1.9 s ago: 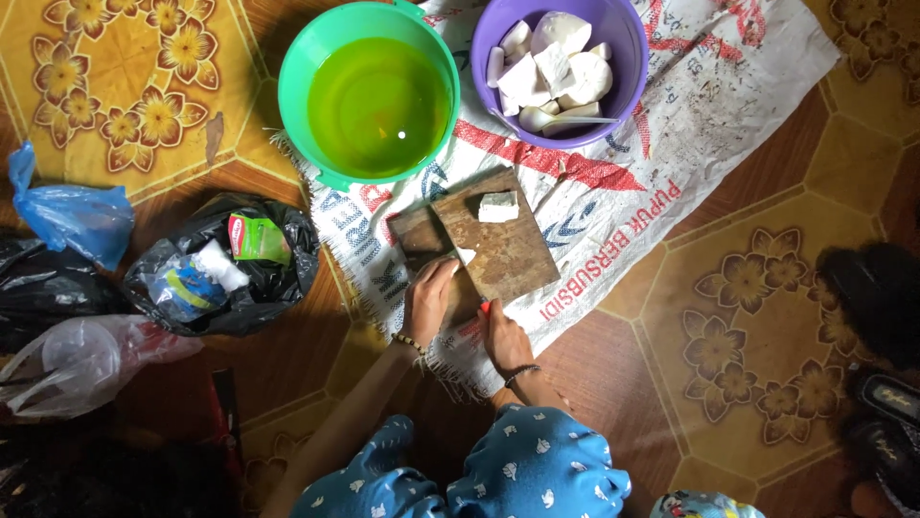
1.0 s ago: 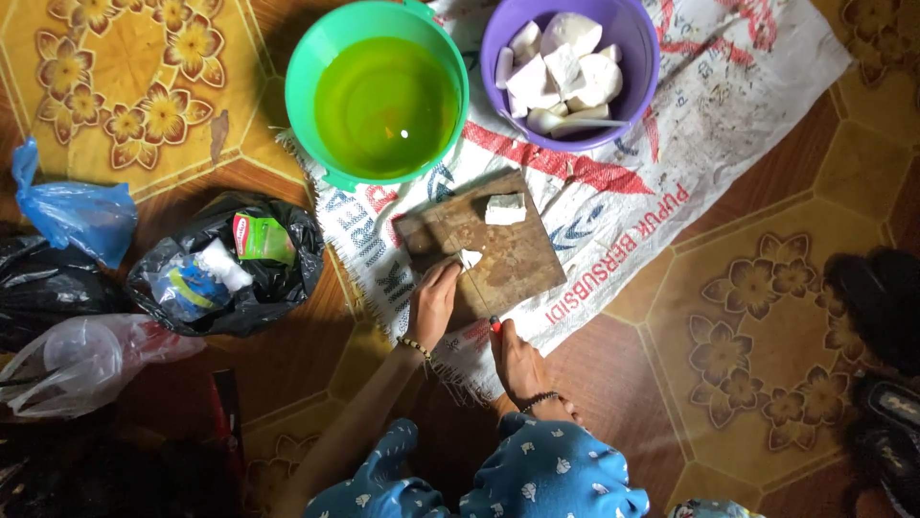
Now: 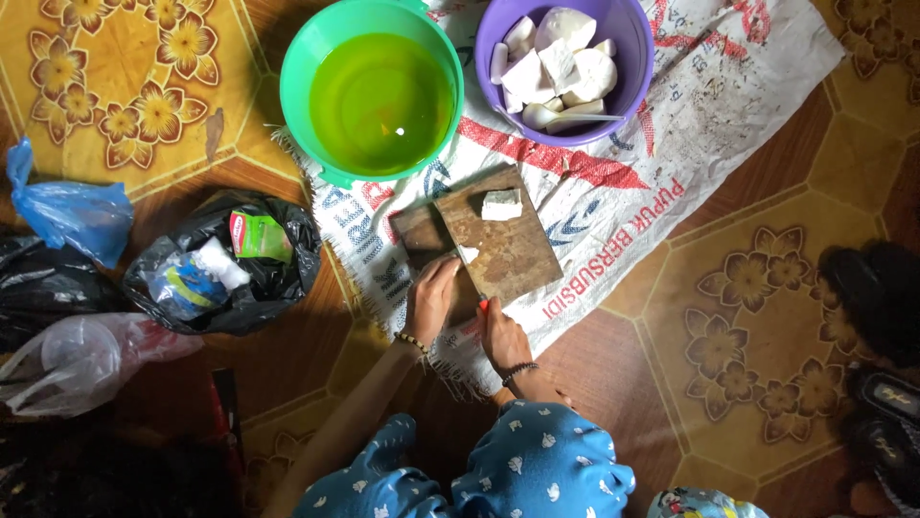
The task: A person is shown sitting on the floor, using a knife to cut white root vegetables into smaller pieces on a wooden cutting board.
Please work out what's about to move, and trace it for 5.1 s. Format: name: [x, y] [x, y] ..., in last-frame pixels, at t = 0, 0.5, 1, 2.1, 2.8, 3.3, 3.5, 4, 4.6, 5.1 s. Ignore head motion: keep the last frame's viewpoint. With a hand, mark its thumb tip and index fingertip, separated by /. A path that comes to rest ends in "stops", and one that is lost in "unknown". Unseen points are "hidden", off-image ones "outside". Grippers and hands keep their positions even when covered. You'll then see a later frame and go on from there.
right hand: [477, 312]/[488, 309] [489, 333]/[494, 332] [483, 321]/[487, 322] [477, 316]/[488, 313] [486, 331]/[490, 328] [476, 313]/[488, 311] [485, 311]/[495, 310] [485, 331]/[491, 328] [475, 312]/[488, 307] [486, 327]/[492, 329]

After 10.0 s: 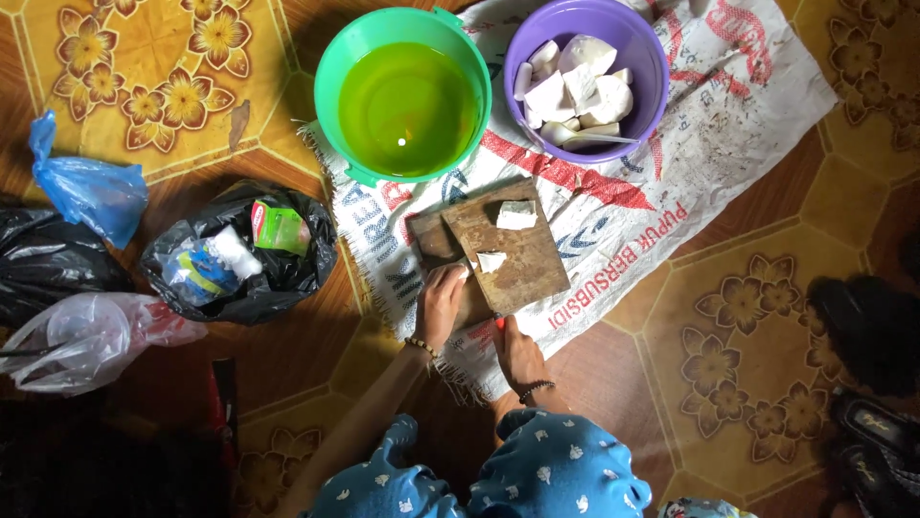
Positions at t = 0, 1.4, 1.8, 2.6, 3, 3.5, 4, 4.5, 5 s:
left hand: [463, 279]/[467, 271] [462, 276]/[466, 267] [463, 276]/[465, 266] [460, 274]/[464, 269] [459, 275]/[464, 268] [463, 309]/[467, 302] [460, 311]/[461, 308] [462, 281]/[463, 272] [460, 280]/[463, 272]

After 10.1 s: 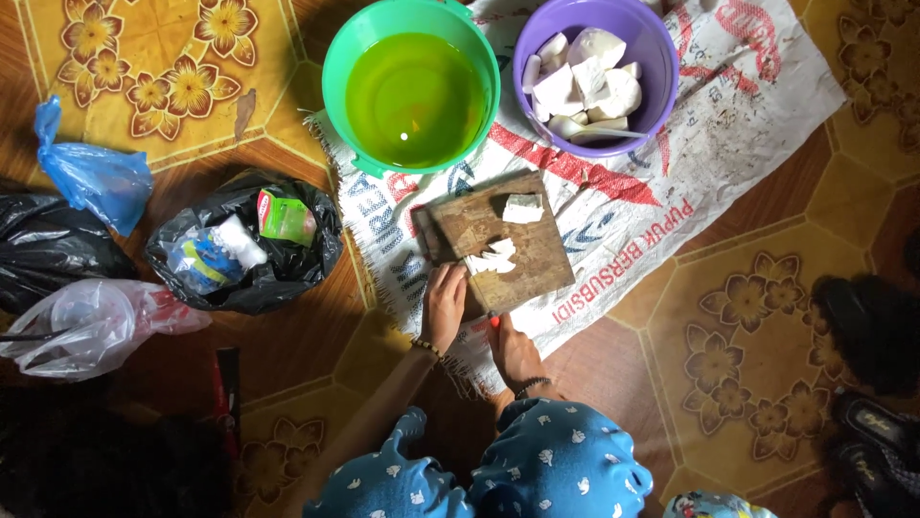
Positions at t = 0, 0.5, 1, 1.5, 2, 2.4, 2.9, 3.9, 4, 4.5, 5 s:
knife with red handle: [466, 270] [471, 265] [477, 282] [469, 265] [477, 283] [473, 282] [481, 290] [473, 273] [476, 277] [472, 276] [477, 288]
right hand: [487, 330]/[498, 329] [489, 319]/[500, 320] [493, 335]/[499, 338] [485, 319]/[496, 319] [498, 330]/[503, 332] [498, 339]/[506, 340] [498, 341]/[507, 347] [493, 324]/[503, 328] [496, 329]/[502, 333] [503, 332]/[509, 326] [492, 340]/[501, 343]

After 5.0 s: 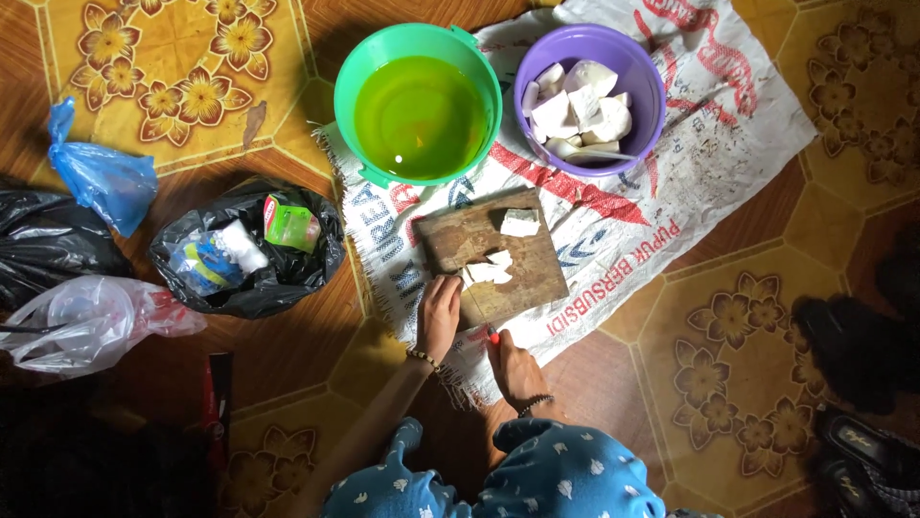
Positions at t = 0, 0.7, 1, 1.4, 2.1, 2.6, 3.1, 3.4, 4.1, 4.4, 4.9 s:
knife with red handle: [473, 292] [463, 273] [474, 276] [472, 295] [462, 275] [472, 297] [470, 288] [476, 300] [462, 281] [474, 294] [472, 289]

